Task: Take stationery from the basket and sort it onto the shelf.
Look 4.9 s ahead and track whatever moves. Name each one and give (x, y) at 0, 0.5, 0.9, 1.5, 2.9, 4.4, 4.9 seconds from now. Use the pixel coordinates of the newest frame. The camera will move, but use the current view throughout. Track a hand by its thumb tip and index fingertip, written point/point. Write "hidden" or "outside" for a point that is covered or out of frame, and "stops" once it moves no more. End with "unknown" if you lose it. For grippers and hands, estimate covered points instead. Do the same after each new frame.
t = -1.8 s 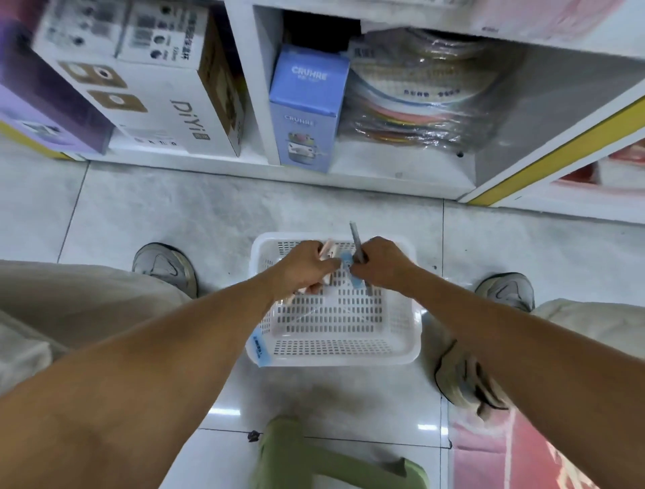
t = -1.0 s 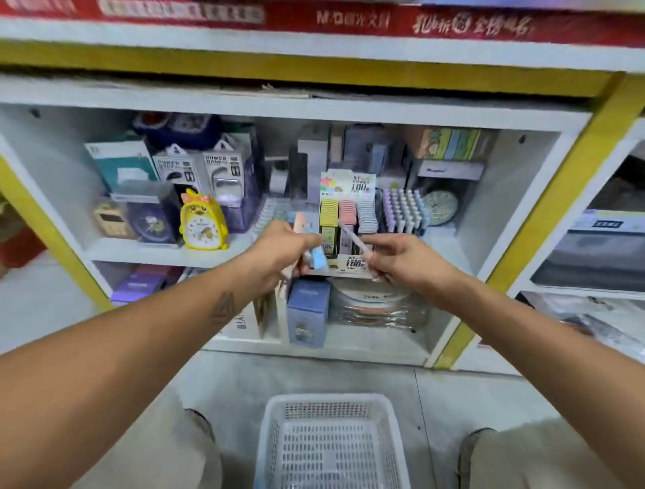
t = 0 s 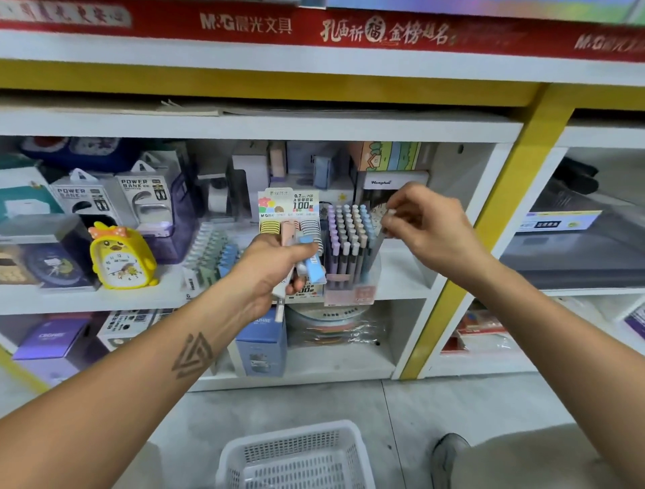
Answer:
gray mechanical pencil: (375, 250) (371, 260) (376, 261) (371, 264) hidden hidden hidden
blue lead refill case: (312, 262) (319, 270) (321, 270) (327, 269) (338, 242) (228, 242) (231, 249)
white lead refill case: hidden hidden hidden hidden (273, 233) (165, 242) (169, 237)
pink lead refill case: (288, 237) (296, 245) (299, 246) (303, 246) (254, 224) (144, 233) (147, 232)
pink mechanical pencil: (281, 292) (288, 297) (291, 296) (294, 293) (259, 269) (150, 281) (150, 281)
white lead refill case: hidden hidden hidden hidden (256, 269) (147, 277) (149, 278)
left hand: (318, 247)/(303, 251) (324, 254)/(312, 257) (327, 255)/(318, 259) (334, 255)/(325, 256) (289, 237)/(284, 235) (174, 240)/(167, 243) (181, 242)/(180, 241)
right hand: (387, 217)/(389, 209) (377, 238)/(380, 237) (383, 235)/(384, 236) (373, 237)/(368, 231) (352, 235)/(348, 229) (231, 230)/(226, 226) (237, 234)/(225, 235)

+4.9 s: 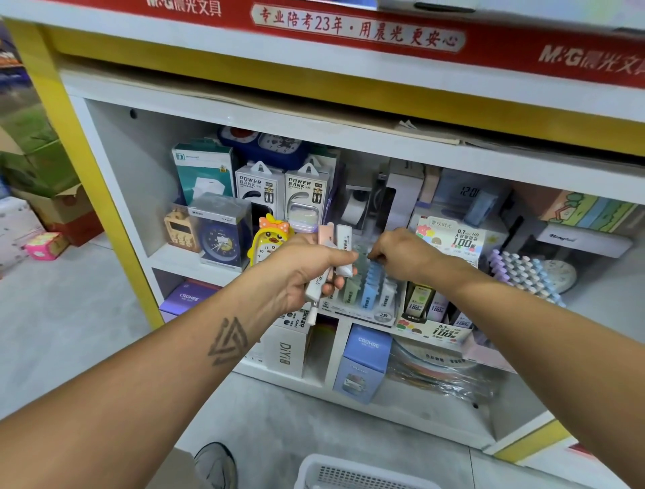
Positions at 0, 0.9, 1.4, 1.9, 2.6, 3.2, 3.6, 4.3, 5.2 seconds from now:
white lead refill case: (344, 250) (376, 253) (382, 249) (397, 284) (390, 290) (389, 285) (389, 292) (389, 299) (389, 299)
pink lead refill case: (326, 240) (340, 236) (335, 237) (332, 239) (336, 268) (341, 272) (348, 264) (397, 252) (374, 268)
pink mechanical pencil: (316, 288) (335, 282) (329, 283) (325, 284) (327, 289) (329, 291) (331, 291) (346, 287) (332, 277)
white lead refill case: (316, 284) (331, 278) (324, 281) (322, 280) (321, 278) (325, 281) (328, 280) (343, 284) (327, 286)
left hand: (356, 259)/(350, 256) (369, 255)/(365, 258) (360, 261)/(355, 261) (353, 260)/(344, 254) (348, 260)/(347, 265) (353, 263)/(353, 264) (360, 255)/(365, 267) (381, 256)/(383, 265) (363, 269)/(363, 267)
right hand: (386, 257)/(369, 253) (392, 252)/(388, 246) (409, 242)/(403, 239) (414, 275)/(402, 268) (401, 270)/(403, 280) (394, 259)/(392, 260) (396, 263)/(394, 263) (415, 245)/(414, 241) (395, 257)/(388, 250)

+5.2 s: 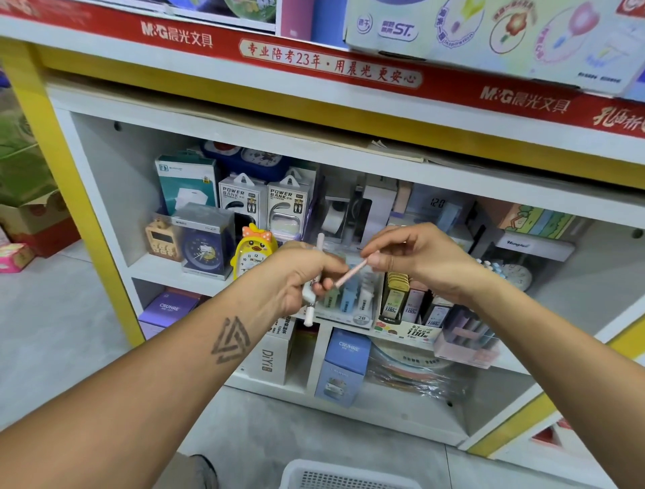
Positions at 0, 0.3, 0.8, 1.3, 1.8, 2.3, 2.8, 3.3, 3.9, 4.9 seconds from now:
pink lead refill case: (352, 272) (371, 295) (365, 304) hidden hidden hidden hidden hidden hidden (363, 304)
pink mechanical pencil: (313, 281) (322, 284) (320, 277) (351, 293) (432, 284) (530, 296) (510, 315) (505, 326) hidden hidden
white lead refill case: (308, 290) (324, 283) (332, 278) (362, 299) (394, 308) (438, 311) (444, 319) (453, 319) (435, 306) (362, 249)
green lead refill case: hidden (313, 283) (310, 285) (338, 294) (378, 305) (418, 307) (426, 314) (427, 317) (409, 294) (295, 258)
left hand: (342, 273)/(342, 271) (325, 273)/(333, 266) (334, 274)/(346, 259) (370, 294)/(386, 286) (419, 289)/(421, 299) (458, 300)/(456, 296) (458, 313)/(463, 304) (462, 316)/(466, 302) (451, 295)/(447, 284) (302, 241)/(307, 238)
right hand: (371, 262)/(364, 256) (377, 280)/(376, 281) (378, 298)/(372, 302) (354, 254)/(357, 259) (463, 281)/(461, 277) (521, 294)/(529, 252) (520, 297)/(508, 290) (504, 311)/(514, 308) (446, 280)/(444, 282) (384, 243)/(379, 239)

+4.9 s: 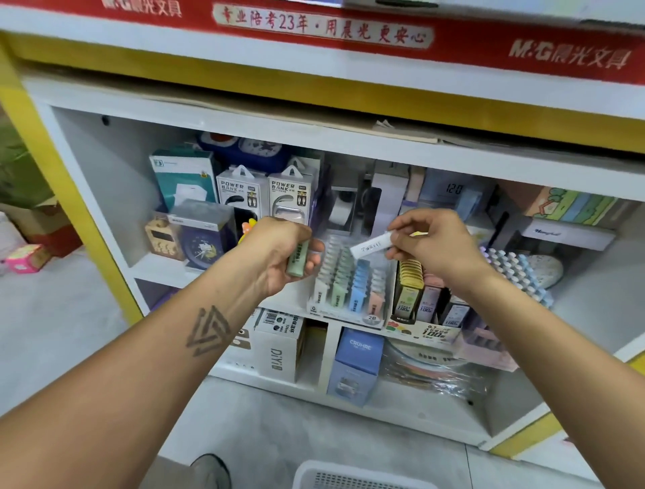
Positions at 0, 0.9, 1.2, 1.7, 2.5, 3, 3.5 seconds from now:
white lead refill case: (372, 245) (384, 263) (381, 270) (379, 272) hidden hidden hidden
green lead refill case: (298, 256) (299, 260) (311, 260) (315, 255) (335, 256) (347, 259) (349, 261)
left hand: (306, 238)/(311, 234) (304, 247)/(312, 243) (311, 251)/(320, 245) (307, 258)/(325, 242) (313, 251)/(321, 240) (347, 307)/(352, 270) (343, 307)/(348, 274)
right hand: (396, 237)/(391, 233) (391, 243)/(378, 243) (389, 253)/(375, 255) (388, 255)/(373, 257) (344, 231)/(343, 228) (362, 233)/(357, 235) (362, 246)/(349, 245)

